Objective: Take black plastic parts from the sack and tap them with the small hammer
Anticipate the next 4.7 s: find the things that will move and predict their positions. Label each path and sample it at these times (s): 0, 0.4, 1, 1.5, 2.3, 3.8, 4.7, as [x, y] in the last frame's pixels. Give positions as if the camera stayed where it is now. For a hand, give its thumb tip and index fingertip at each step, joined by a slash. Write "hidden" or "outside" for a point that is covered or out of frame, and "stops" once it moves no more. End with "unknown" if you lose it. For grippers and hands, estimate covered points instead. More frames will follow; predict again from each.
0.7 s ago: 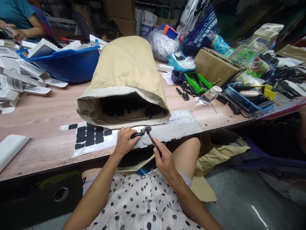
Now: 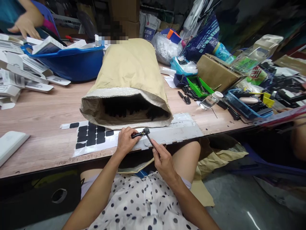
small hammer: [153, 143] [152, 143] [162, 137] [165, 140] [165, 137] [167, 136] [160, 147]
right hand: [154, 149]/[149, 138] [153, 149]/[148, 137] [163, 140]/[156, 131] [162, 140]/[155, 133] [161, 136]/[156, 130] [161, 133]/[157, 126] [156, 143]/[150, 136]

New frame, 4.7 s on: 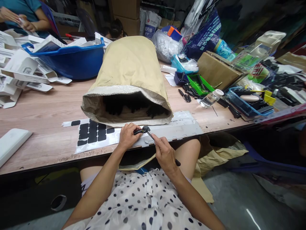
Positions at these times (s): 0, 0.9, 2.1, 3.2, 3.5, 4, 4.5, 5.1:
small hammer: [161, 145] [162, 144] [170, 139] [169, 138] [169, 138] [169, 137] [162, 145] [158, 143]
black plastic part: [139, 131] [141, 132] [145, 142] hidden hidden hidden hidden hidden
black plastic part: hidden hidden hidden hidden [125, 125] [141, 131] [139, 132] [138, 131]
left hand: [140, 133]/[141, 131] [141, 133]/[142, 131] [144, 143]/[146, 141] unknown
right hand: [157, 141]/[151, 134] [159, 141]/[153, 133] [167, 135]/[161, 130] [165, 136]/[159, 129] [164, 136]/[159, 129] [163, 133]/[160, 128] [157, 138]/[152, 133] [155, 139]/[147, 131]

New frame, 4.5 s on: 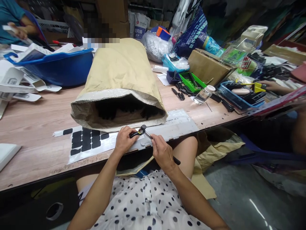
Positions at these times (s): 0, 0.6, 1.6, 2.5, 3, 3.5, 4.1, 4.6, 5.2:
small hammer: [159, 145] [155, 144] [165, 135] [165, 135] [164, 134] [164, 135] [158, 142] [156, 144] [152, 144]
black plastic part: hidden hidden hidden [124, 120] [129, 124] [136, 134] [136, 134] [135, 133] [133, 134]
left hand: [136, 135]/[137, 133] [137, 135]/[137, 134] [136, 136]/[138, 134] [129, 118]/[128, 120] [133, 124]/[129, 119] [135, 135]/[135, 134] [135, 135]/[137, 133] [134, 135]/[135, 133] [133, 135]/[135, 134]
right hand: [154, 139]/[149, 134] [151, 140]/[143, 133] [153, 127]/[153, 126] [153, 127]/[152, 126] [151, 128]/[151, 126] [154, 126]/[152, 124] [152, 136]/[147, 131] [149, 137]/[143, 130] [143, 137]/[137, 130]

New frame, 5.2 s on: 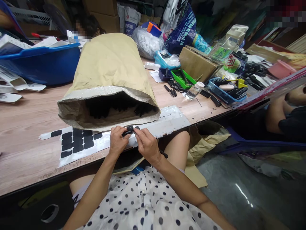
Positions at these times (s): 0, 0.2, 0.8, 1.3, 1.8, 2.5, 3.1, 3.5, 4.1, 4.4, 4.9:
small hammer: [147, 141] [146, 143] [159, 132] stops
black plastic part: [127, 133] [126, 133] [132, 131] [132, 132] [131, 131] [131, 131] [131, 132] [132, 131] [131, 131] [132, 131] [139, 155]
left hand: [128, 134]/[129, 132] [127, 134]/[128, 130] [128, 135]/[130, 132] [128, 135]/[130, 133] [128, 135]/[129, 133] [128, 135]/[129, 133] [130, 134]/[129, 133] [129, 133]/[129, 133] [129, 133]/[129, 133] [130, 133]/[130, 132] [136, 156]/[138, 156]
right hand: [138, 135]/[131, 129] [137, 136]/[130, 130] [149, 126]/[144, 122] stops

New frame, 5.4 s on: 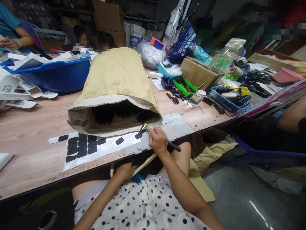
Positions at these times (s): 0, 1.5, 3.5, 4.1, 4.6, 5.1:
small hammer: [161, 139] [161, 139] [179, 122] stops
large tan sack: [116, 92] [117, 92] [123, 90] stops
heap of black plastic parts: [118, 114] [118, 114] [125, 113] [125, 113] [124, 115] [130, 115]
left hand: [135, 166]/[135, 163] [139, 103]/[135, 106] [97, 94]/[97, 99] [105, 107]/[96, 103] [94, 110]/[93, 117] unknown
right hand: [150, 133]/[146, 129] [150, 131]/[150, 132] [142, 97]/[141, 85] [114, 90]/[115, 93] [123, 82]/[123, 84] [118, 131]/[115, 134]

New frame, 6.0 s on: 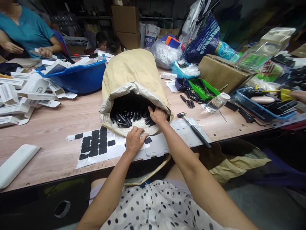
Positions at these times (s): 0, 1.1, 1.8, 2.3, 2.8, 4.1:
right hand: [147, 107]/[154, 105] [122, 96]/[127, 91] [126, 112]/[130, 110] [133, 107]/[135, 99] [188, 123]/[189, 121] [187, 124]/[187, 122]

